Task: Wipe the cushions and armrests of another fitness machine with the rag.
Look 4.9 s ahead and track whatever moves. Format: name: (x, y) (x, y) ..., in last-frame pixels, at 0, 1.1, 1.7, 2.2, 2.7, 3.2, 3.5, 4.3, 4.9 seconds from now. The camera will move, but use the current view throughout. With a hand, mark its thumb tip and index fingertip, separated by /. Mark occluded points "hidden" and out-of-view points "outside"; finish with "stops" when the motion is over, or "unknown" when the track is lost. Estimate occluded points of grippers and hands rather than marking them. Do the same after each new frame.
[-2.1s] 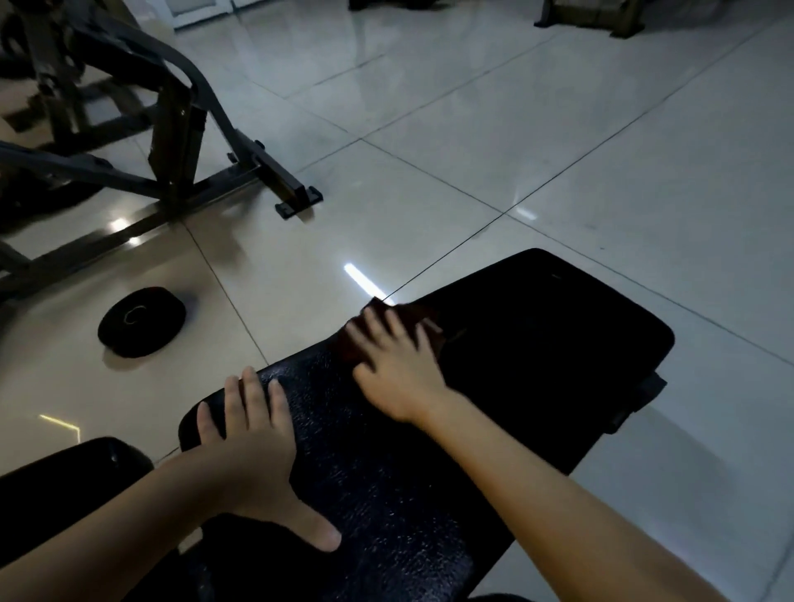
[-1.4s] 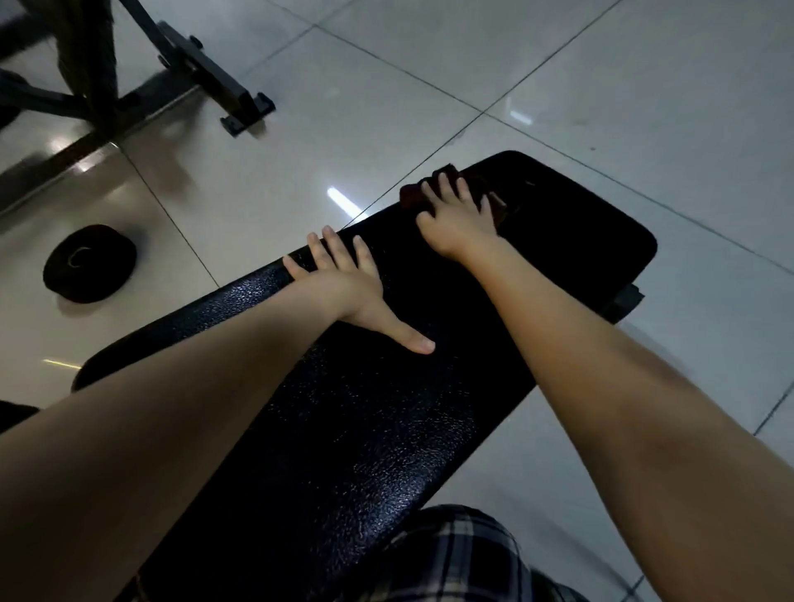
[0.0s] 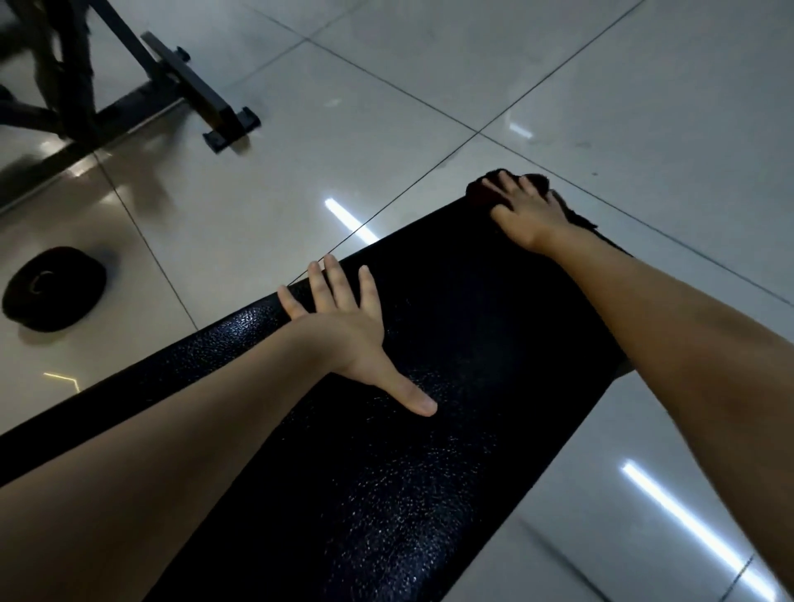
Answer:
dark red rag: (511, 199) (586, 275) (649, 265) (528, 365) (584, 293) (538, 267) (563, 241) (666, 314) (654, 314)
left hand: (430, 418)/(360, 271) (441, 417)/(367, 268) (447, 414)/(368, 269) (449, 414)/(371, 267) (440, 412)/(369, 267) (440, 412)/(371, 267) (438, 411)/(373, 267) outside/(416, 455) outside/(426, 471)
right hand: (496, 209)/(485, 180) (554, 297)/(548, 254) (612, 273)/(615, 241) (534, 424)/(494, 345) (541, 303)/(546, 259) (516, 289)/(507, 246) (533, 257)/(527, 225) (646, 316)/(679, 314) (636, 317)/(669, 295)

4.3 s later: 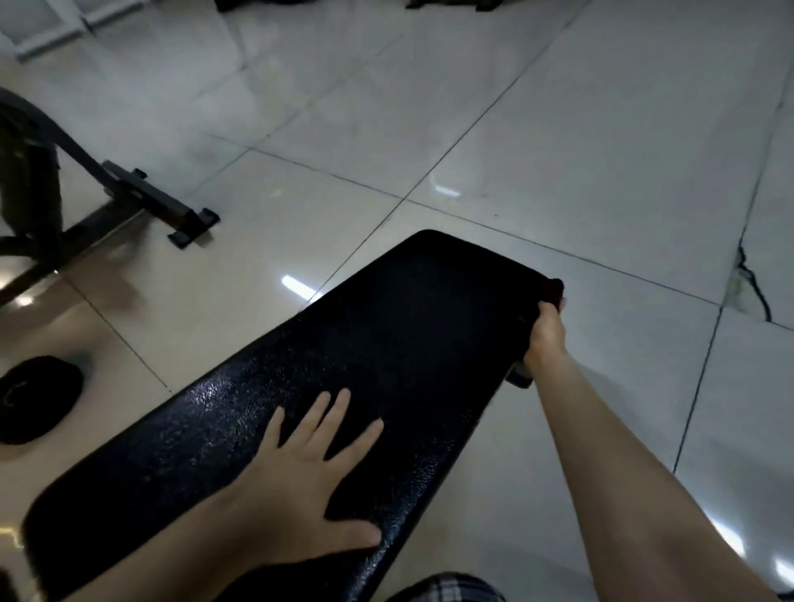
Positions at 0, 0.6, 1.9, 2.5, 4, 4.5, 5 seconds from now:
dark red rag: (548, 298) (541, 300) (478, 403) (496, 383) outside outside (438, 475)
left hand: (386, 532)/(387, 413) (393, 537)/(396, 423) (382, 510)/(384, 439) (379, 506)/(384, 439) outside/(280, 540) outside/(283, 537) outside/(282, 538)
right hand: (534, 301)/(559, 297) (529, 304)/(548, 285) (446, 410)/(479, 394) (461, 381)/(492, 367) outside/(365, 594) outside/(395, 573) (416, 472)/(463, 449)

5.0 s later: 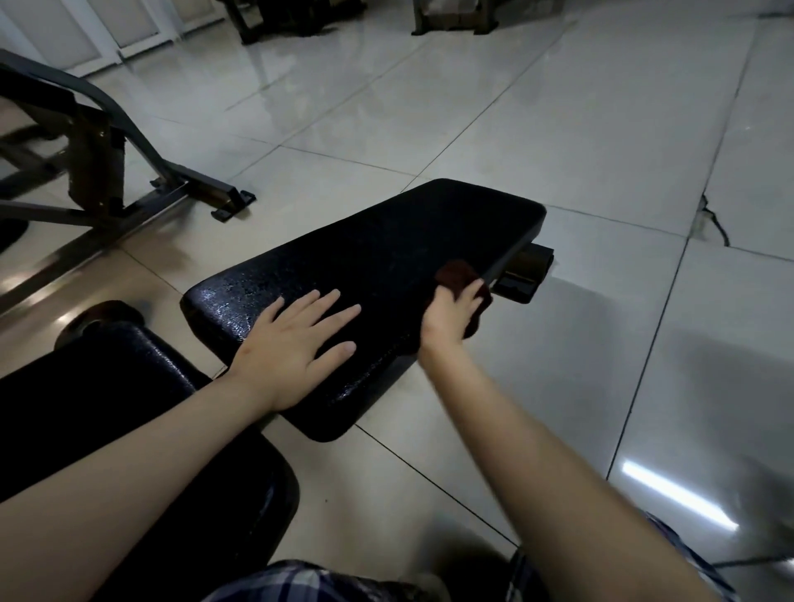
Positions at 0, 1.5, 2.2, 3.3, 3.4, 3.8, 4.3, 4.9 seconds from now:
dark red rag: (462, 292) (366, 272) (327, 228) (305, 238) (348, 225) (208, 299) (388, 243) (334, 296)
left hand: (350, 342)/(360, 301) (344, 336)/(324, 277) (346, 338)/(342, 291) (307, 344)/(291, 314) (236, 361)/(192, 311) (171, 378)/(111, 338) (172, 377)/(114, 338) (205, 366)/(184, 307)
right hand: (447, 280)/(479, 279) (354, 319)/(332, 278) (313, 254)/(298, 233) (306, 259)/(294, 240) (333, 246)/(333, 228) (206, 334)/(172, 313) (376, 264)/(372, 242) (359, 330)/(315, 298)

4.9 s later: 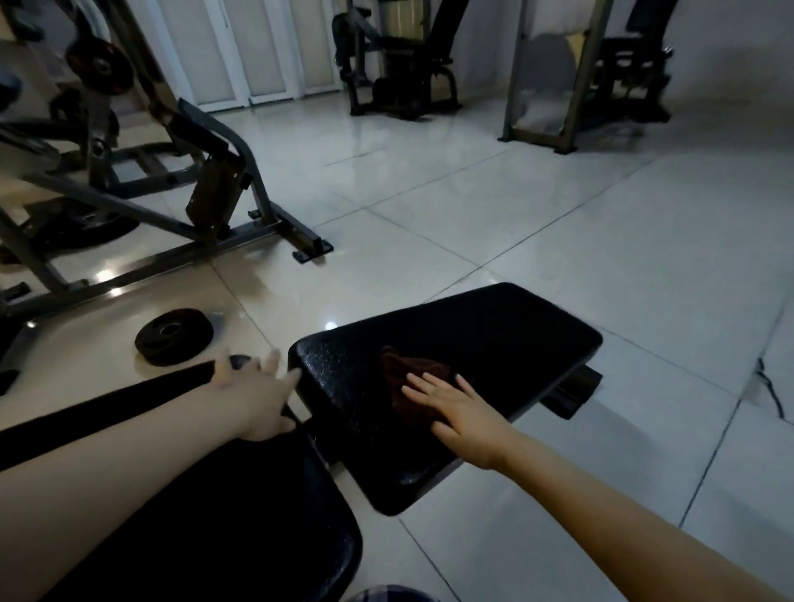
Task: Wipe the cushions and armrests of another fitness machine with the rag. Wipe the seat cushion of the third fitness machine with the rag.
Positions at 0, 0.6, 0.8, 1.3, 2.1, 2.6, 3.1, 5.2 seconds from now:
dark red rag: (418, 386) (537, 248) (648, 79) hidden hidden outside outside outside
left hand: (307, 420)/(297, 362) (546, 225)/(539, 208) (612, 64)/(609, 61) unknown
right hand: (433, 422)/(402, 383) (556, 198)/(531, 221) (647, 31)/(610, 56) unknown

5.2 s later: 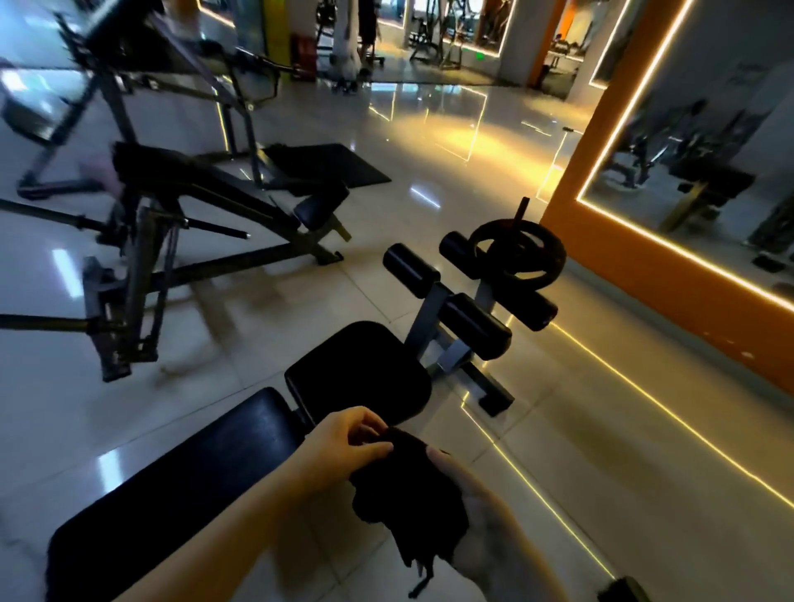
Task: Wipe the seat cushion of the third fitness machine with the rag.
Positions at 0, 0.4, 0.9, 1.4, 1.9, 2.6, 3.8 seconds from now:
dark red rag: (411, 496) (415, 420) (441, 416) (427, 387) (403, 424) (367, 438) (404, 422)
left hand: (390, 446)/(393, 429) (394, 382)/(393, 374) (347, 423)/(363, 386) (335, 444)/(363, 394) (337, 447)/(365, 392) (339, 445)/(366, 392) (328, 450)/(356, 397)
right hand: (426, 444)/(397, 456) (419, 400)/(406, 408) (439, 407)/(442, 411) (428, 376)/(427, 373) (403, 416)/(412, 411) (361, 434)/(380, 431) (401, 418)/(413, 411)

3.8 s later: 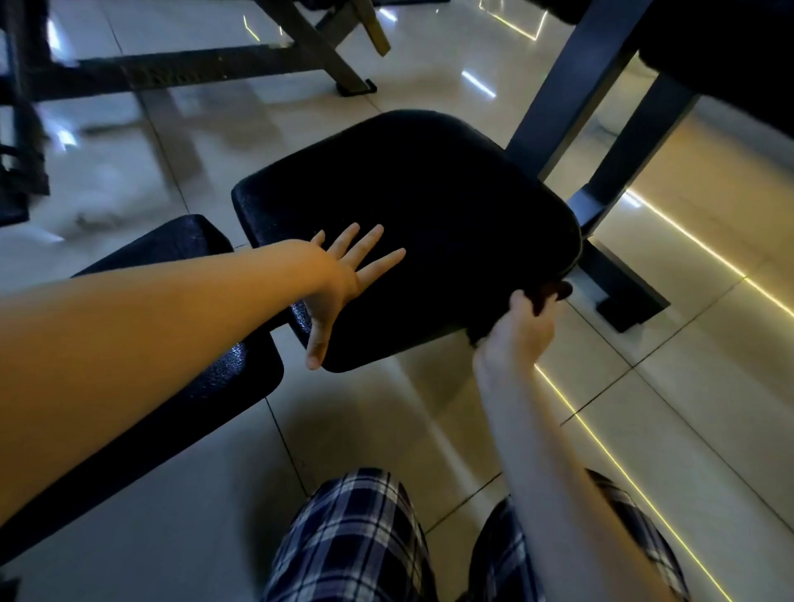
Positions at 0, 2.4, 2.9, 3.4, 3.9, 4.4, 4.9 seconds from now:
dark red rag: (521, 310) hidden hidden (80, 556) outside outside outside
left hand: (322, 364)/(397, 242) (169, 418)/(157, 301) (170, 416)/(154, 297) (87, 466)/(70, 393) outside outside outside

